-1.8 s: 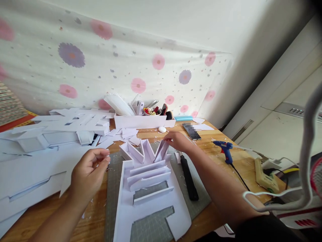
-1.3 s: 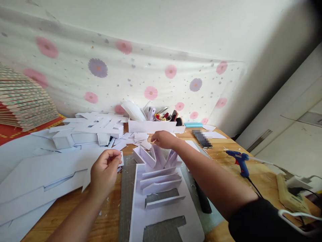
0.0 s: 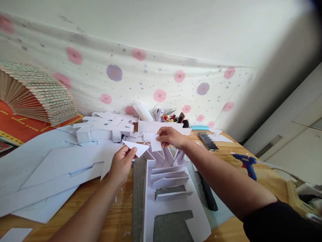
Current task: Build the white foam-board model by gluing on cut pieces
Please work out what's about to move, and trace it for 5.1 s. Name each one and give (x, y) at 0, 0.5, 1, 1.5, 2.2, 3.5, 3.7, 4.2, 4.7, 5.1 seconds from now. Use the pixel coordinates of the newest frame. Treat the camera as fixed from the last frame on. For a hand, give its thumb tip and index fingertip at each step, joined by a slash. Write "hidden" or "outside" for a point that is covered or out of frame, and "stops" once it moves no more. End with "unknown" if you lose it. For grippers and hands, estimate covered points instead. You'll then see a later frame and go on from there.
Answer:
triangular white foam piece: (137, 148) (143, 149) (153, 157) (154, 158) (152, 158) (151, 157) (150, 156) (141, 156) (141, 157) (129, 155)
rectangular white foam piece: (156, 143) (174, 150) (162, 217) (159, 241) (161, 222) (154, 236) (157, 235) (160, 218) (160, 215) (160, 218)
left hand: (139, 147)/(137, 150) (144, 152)/(141, 151) (151, 159)/(148, 160) (152, 160)/(150, 161) (151, 159)/(147, 161) (149, 157)/(146, 161) (147, 156)/(145, 161) (138, 150)/(136, 156) (137, 151)/(135, 154) (127, 149)/(127, 148)
right hand: (155, 140)/(158, 137) (177, 148)/(174, 144) (166, 221)/(170, 221) outside (168, 236)/(164, 229) outside outside outside outside/(158, 241) (165, 241)/(161, 235)

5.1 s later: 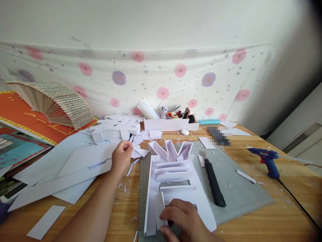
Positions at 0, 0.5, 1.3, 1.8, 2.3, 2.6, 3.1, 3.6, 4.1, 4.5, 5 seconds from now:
triangular white foam piece: (135, 152) (144, 154) (157, 142) hidden hidden hidden hidden hidden hidden hidden hidden
rectangular white foam piece: (160, 207) (164, 152) hidden hidden hidden hidden hidden hidden hidden hidden hidden
small white foam scrap: hidden hidden hidden (154, 134) (150, 133) (154, 128) (154, 144) (154, 144) (155, 146) (154, 145) hidden
left hand: (132, 146)/(132, 145) (142, 157)/(141, 153) (149, 150)/(150, 155) (145, 148)/(144, 155) stops
right hand: (164, 228)/(161, 223) (167, 157)/(163, 155) (161, 135)/(159, 134) (167, 133)/(166, 133) (152, 135)/(152, 132) (157, 133)/(158, 131) (153, 148)/(162, 146) (152, 142)/(162, 144) (155, 149)/(159, 146) (156, 147)/(159, 145) unknown

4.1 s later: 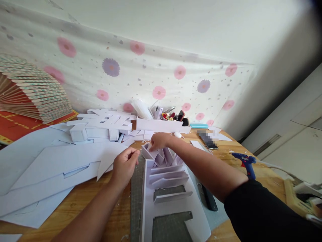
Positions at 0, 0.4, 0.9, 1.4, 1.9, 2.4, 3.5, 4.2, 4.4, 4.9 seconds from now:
white foam offcut: hidden hidden (149, 136) (145, 134) (154, 129) (168, 149) hidden hidden hidden hidden
white foam offcut: hidden hidden hidden hidden hidden (152, 134) (153, 129) (168, 150) (168, 151) (170, 150)

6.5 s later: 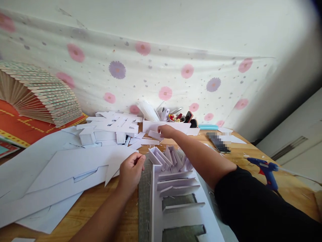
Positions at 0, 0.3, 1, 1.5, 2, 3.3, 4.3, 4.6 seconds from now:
long white foam offcut: (155, 135) (158, 137) (155, 135) (180, 131) (192, 158) (194, 155) (192, 158) (190, 161)
right hand: (163, 136)/(160, 133) (173, 132)/(172, 131) (162, 143)/(160, 139) (183, 137)/(181, 132) (198, 153)/(193, 153) (199, 147)/(193, 148) (196, 151)/(191, 154) (195, 153)/(188, 158)

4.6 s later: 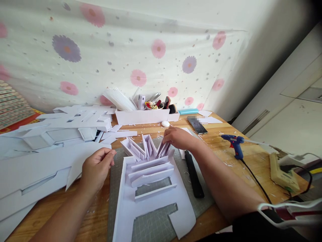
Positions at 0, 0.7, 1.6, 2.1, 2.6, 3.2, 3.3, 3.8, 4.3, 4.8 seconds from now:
narrow white foam strip: hidden hidden hidden hidden hidden (140, 139) (139, 142) (131, 157) (129, 162) (128, 163)
left hand: (115, 151)/(114, 157) (114, 151)/(113, 158) (112, 153)/(111, 163) (112, 154)/(114, 163) (111, 153)/(112, 162) (111, 151)/(112, 159) (112, 151)/(112, 159) (121, 159)/(125, 152) (130, 170)/(128, 177) (123, 162)/(126, 170)
right hand: (170, 140)/(163, 145) (170, 139)/(163, 143) (133, 129)/(130, 131) (120, 131)/(121, 128) unknown

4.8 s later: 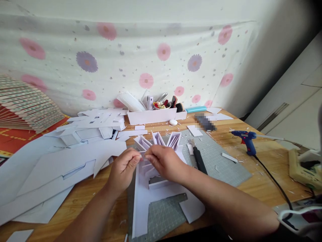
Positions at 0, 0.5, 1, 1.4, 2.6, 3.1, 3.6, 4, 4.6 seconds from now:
narrow white foam strip: (142, 155) (131, 146) (131, 151) (140, 155) (119, 147) (121, 151) hidden hidden hidden
small rectangular white foam tab: (140, 128) (140, 128) (140, 128) (140, 128) (140, 128) (142, 131) (144, 137) (148, 137) (158, 137)
left hand: (138, 154)/(140, 161) (131, 148)/(134, 148) (131, 148)/(134, 145) (139, 154)/(141, 155) (117, 145)/(117, 144) (121, 145)/(120, 144) (137, 149)/(140, 143) (137, 148)/(139, 144) (136, 147)/(137, 144)
right hand: (148, 154)/(148, 158) (163, 138)/(161, 138) (164, 142)/(157, 140) (148, 155)/(141, 155) (139, 130)/(140, 127) (140, 130)/(142, 127) (145, 136)/(151, 136) (150, 138)/(153, 138) (160, 136)/(162, 136)

